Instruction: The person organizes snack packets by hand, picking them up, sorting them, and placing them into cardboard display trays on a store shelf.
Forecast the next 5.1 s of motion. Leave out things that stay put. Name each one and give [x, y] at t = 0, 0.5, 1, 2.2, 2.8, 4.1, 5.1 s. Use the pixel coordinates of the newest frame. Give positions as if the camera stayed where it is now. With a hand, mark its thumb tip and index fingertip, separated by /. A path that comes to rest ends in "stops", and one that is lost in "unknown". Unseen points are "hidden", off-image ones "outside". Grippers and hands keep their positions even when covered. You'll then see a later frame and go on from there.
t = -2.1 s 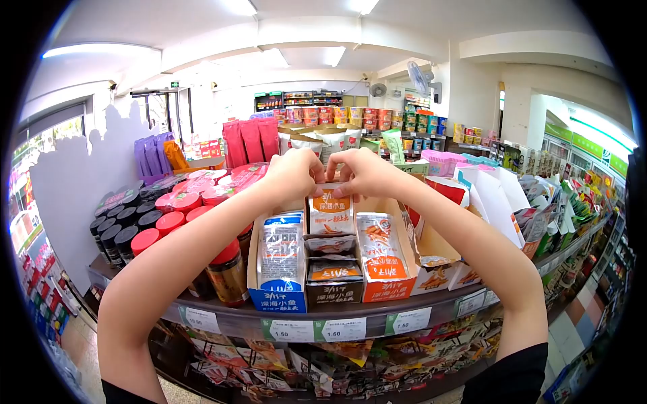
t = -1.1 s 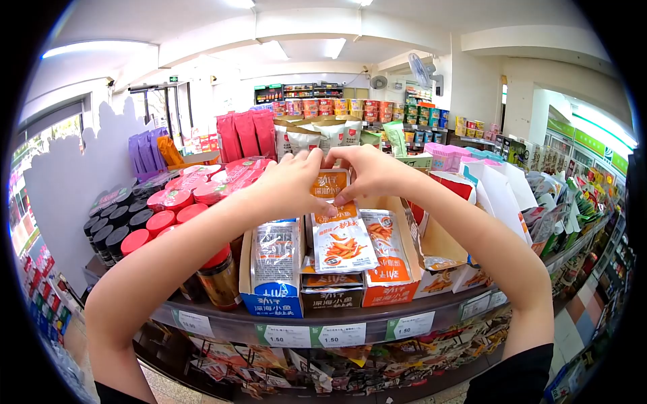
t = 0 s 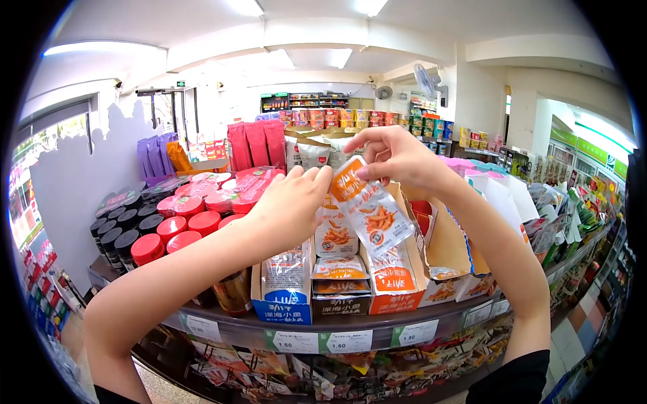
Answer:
orange and white snack packet: [370, 206] [337, 206] [338, 220] hidden hidden hidden hidden
orange and white snack packet: [340, 269] [340, 269] [352, 260] [343, 245] [345, 248] [340, 226] hidden
orange and white snack packet: hidden hidden hidden hidden hidden [341, 270] [335, 230]
left hand: [316, 213]/[321, 191] [339, 281]/[331, 275] [341, 291]/[334, 270] [319, 243]/[328, 240] [331, 243]/[334, 236] [336, 284]/[331, 249] [320, 211]/[321, 204]
right hand: [359, 176]/[352, 162] [349, 183]/[356, 166] [359, 202]/[366, 195] [342, 216]/[336, 195] [343, 215]/[337, 188] [351, 208]/[350, 206] [352, 218]/[356, 209]

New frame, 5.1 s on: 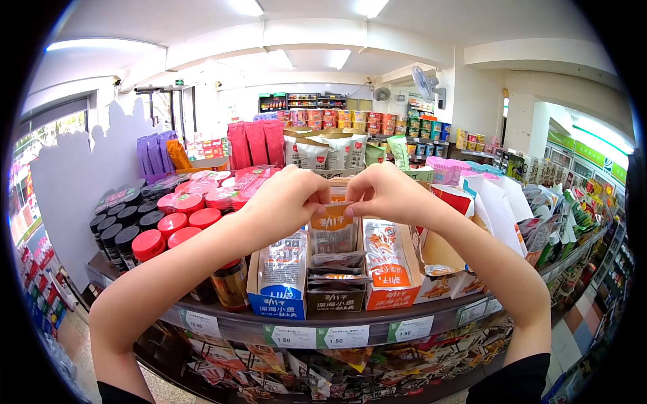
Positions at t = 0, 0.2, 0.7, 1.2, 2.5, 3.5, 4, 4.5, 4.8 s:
orange and white snack packet: [333, 227] [335, 224] [320, 198] [316, 203] [334, 225] [345, 220] [335, 248] [335, 248] hidden
orange and white snack packet: [337, 260] [337, 260] [337, 260] [337, 260] [337, 260] [338, 251] [328, 195] [357, 195] [346, 211]
left hand: [319, 208]/[319, 202] [324, 197]/[328, 183] [321, 160]/[325, 161] [308, 171]/[319, 160] [316, 196]/[316, 189] [328, 240]/[325, 232] [312, 173]/[309, 183] [314, 144]/[315, 187] [331, 154]/[327, 195]
right hand: [350, 215]/[353, 207] [350, 205]/[354, 200] [351, 149]/[347, 184] [348, 150]/[345, 184] [348, 204]/[352, 199] [344, 206]/[348, 199] [359, 220]/[361, 214] [373, 168]/[374, 160] [346, 187]/[337, 174]

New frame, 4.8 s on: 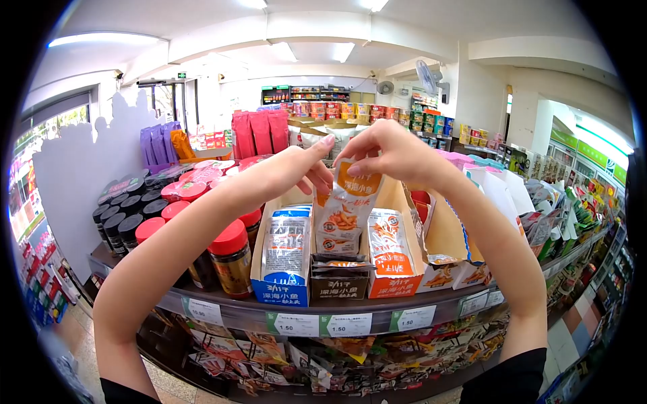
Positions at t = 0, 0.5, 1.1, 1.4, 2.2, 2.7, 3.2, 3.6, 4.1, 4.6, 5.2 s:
orange and white snack packet: [350, 198] [340, 223] [343, 217] [345, 215] hidden hidden hidden hidden hidden hidden hidden
orange and white snack packet: hidden hidden [342, 264] [346, 263] [331, 210] [368, 195] [343, 205] [343, 218] [344, 221] [349, 219] hidden
orange and white snack packet: hidden hidden hidden hidden hidden hidden hidden hidden [346, 261] [345, 253] [331, 202]
left hand: [336, 141]/[331, 182] [341, 192]/[325, 178] [342, 266]/[341, 258] [340, 269]/[338, 261] [312, 177]/[315, 172] [357, 215]/[368, 206] [322, 249]/[312, 240] [340, 258]/[323, 251] [329, 262]/[329, 256] [338, 243]/[320, 237] [324, 160]/[312, 161]
right hand: [350, 175]/[342, 161] [341, 201]/[333, 189] [347, 201]/[341, 185] [347, 201]/[342, 184] [349, 161]/[353, 184] [370, 179]/[359, 171] [364, 176]/[367, 174] [361, 191]/[363, 186] [362, 199]/[366, 195] [361, 199]/[365, 195] [349, 154]/[356, 164]

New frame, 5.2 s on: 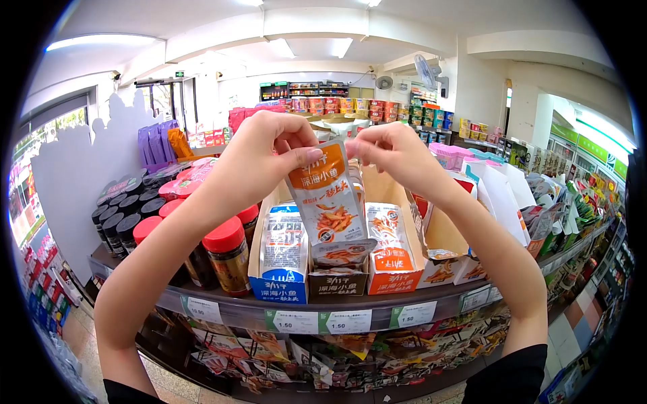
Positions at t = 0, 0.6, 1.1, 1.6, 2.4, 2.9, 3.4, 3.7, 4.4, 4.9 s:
orange and white snack packet: [328, 197] [345, 214] hidden hidden hidden hidden hidden hidden hidden hidden
orange and white snack packet: [344, 254] [344, 254] [334, 220] [333, 148] [339, 231] [338, 235] [337, 242] [336, 248] hidden hidden
orange and white snack packet: hidden hidden hidden [337, 271] [338, 271] [340, 235] [334, 204] [339, 187] [348, 221] [341, 235]
left hand: [319, 155]/[308, 156] [351, 233]/[326, 221] [320, 194]/[309, 196] [299, 141]/[302, 152] [325, 279]/[316, 266] [325, 206]/[314, 203] [313, 157]/[305, 166] [293, 152]/[297, 155] [320, 199]/[309, 193] [336, 304]/[337, 277]
right hand: [346, 148]/[353, 159] [353, 191]/[358, 189] [354, 181]/[360, 177] [372, 162]/[382, 170] [353, 203]/[353, 193] [353, 199]/[351, 186] [368, 141]/[360, 142] [371, 235]/[360, 188] [357, 187]/[360, 176] [343, 207]/[341, 198]

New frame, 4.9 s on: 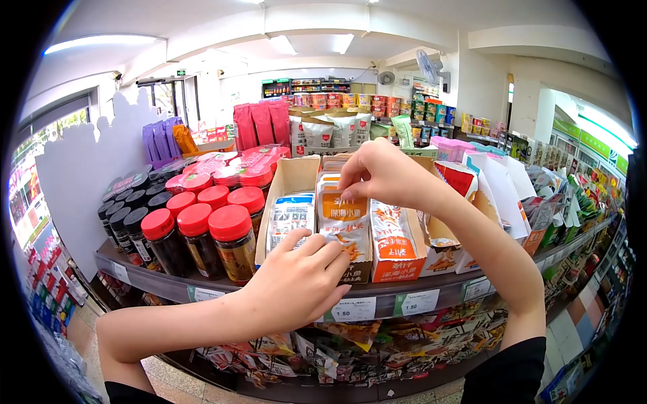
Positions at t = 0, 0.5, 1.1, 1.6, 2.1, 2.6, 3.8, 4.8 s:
red-orange and silver snack packet: [392, 231] [392, 231] [392, 231] [392, 231] [392, 231] [392, 231] [396, 220] [405, 159]
left hand: [341, 290]/[341, 263] [348, 292]/[351, 261] [360, 284]/[354, 255] [331, 279]/[350, 261] [345, 277]/[349, 264] [325, 310]/[324, 308] [351, 336]/[357, 320] [347, 167]/[334, 161]
right hand: [347, 196]/[345, 187] [345, 183]/[346, 178] [342, 161]/[341, 146] [338, 190]/[327, 168] [362, 169]/[351, 146] [388, 201]/[383, 194] [394, 205]/[382, 187] [435, 144]/[436, 139]

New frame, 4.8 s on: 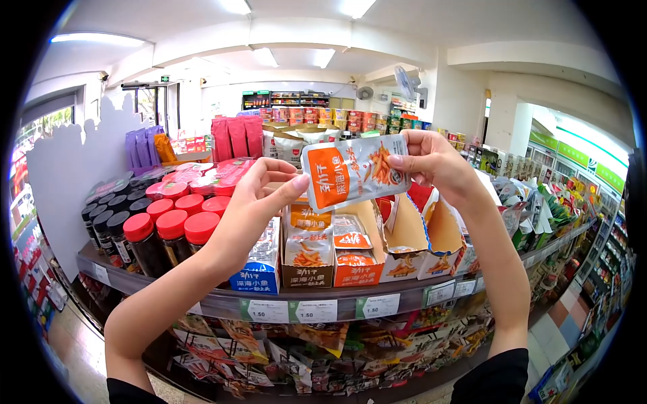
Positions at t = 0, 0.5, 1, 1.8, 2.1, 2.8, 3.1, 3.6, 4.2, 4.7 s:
red-orange and silver snack packet: [356, 172] [330, 194] [349, 207] [350, 199] [344, 189] hidden hidden hidden hidden hidden
red-orange and silver snack packet: hidden hidden [306, 222] [301, 169] [313, 157] [345, 178] [356, 214] [364, 189] [359, 159] [353, 155]
left hand: [304, 179]/[296, 174] [289, 181]/[281, 191] [316, 175]/[304, 180] [248, 174]/[242, 139] [263, 163]/[272, 149] [295, 191]/[289, 166] [355, 174]/[357, 141] [350, 146]/[344, 139] [352, 123]/[341, 120] [342, 121]/[334, 121]
right hand: [388, 158]/[390, 154] [369, 209]/[367, 199] [352, 188]/[364, 177] [387, 179]/[378, 156] [377, 190]/[370, 172] [389, 172]/[374, 172] [368, 179]/[382, 177] [383, 147]/[395, 135] [364, 195]/[363, 191] [373, 163]/[381, 163]

